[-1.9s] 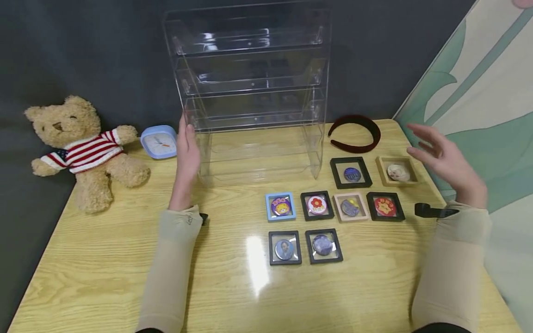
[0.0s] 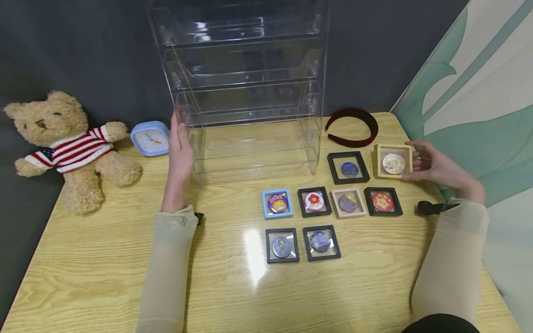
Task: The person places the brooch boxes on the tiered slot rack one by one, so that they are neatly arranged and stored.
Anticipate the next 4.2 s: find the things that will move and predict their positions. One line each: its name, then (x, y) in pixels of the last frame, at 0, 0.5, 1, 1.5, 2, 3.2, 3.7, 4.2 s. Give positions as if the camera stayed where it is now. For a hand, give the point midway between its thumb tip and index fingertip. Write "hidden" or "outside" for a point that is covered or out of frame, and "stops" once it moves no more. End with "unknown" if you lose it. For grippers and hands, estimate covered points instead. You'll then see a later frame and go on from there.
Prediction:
yellow-framed box with white brooch: (394, 162) (392, 160) (398, 143) (391, 128) (370, 123) (313, 104) (292, 89) (270, 72)
right hand: (412, 160) (410, 153) (420, 136) (418, 122) (401, 116) (343, 96) (323, 76) (299, 59)

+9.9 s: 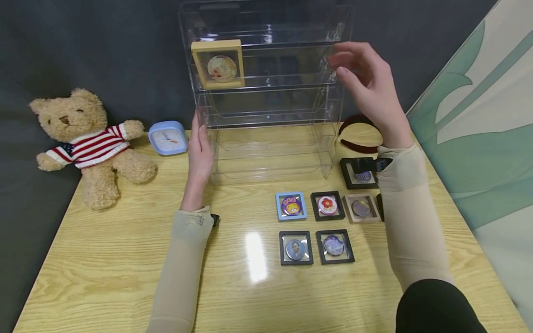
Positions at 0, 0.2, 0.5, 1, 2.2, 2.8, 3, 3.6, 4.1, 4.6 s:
large black box with dark blue brooch: (361, 174) (361, 174) (361, 174) (361, 174) (361, 174) (361, 172) (360, 171) (360, 168) (358, 166) (362, 159)
right hand: (342, 59) (346, 65) (358, 72) (376, 99) (374, 148) (372, 166) (373, 169) (372, 167) (372, 163) (380, 152)

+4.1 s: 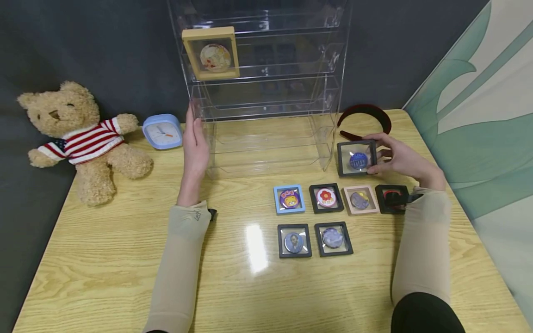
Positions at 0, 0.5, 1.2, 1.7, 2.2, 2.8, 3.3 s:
large black box with dark blue brooch: (357, 158) (361, 151) (370, 132) (364, 125) (348, 112) (324, 75) (297, 55)
right hand: (372, 155) (380, 144) (396, 125) (394, 114) (380, 100) (359, 61) (329, 39)

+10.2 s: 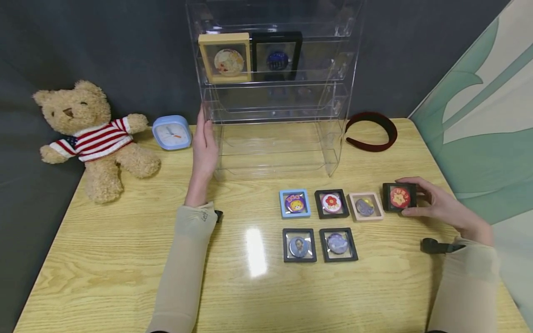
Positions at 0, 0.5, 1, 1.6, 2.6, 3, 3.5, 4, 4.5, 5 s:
small black box with red and gold brooch: (400, 197) (395, 189) (398, 174) (389, 152) (348, 118) (330, 107) (298, 101) (271, 90) (251, 91) (239, 95)
right hand: (405, 197) (408, 187) (414, 172) (411, 149) (371, 114) (353, 102) (319, 95) (288, 82) (266, 83) (253, 88)

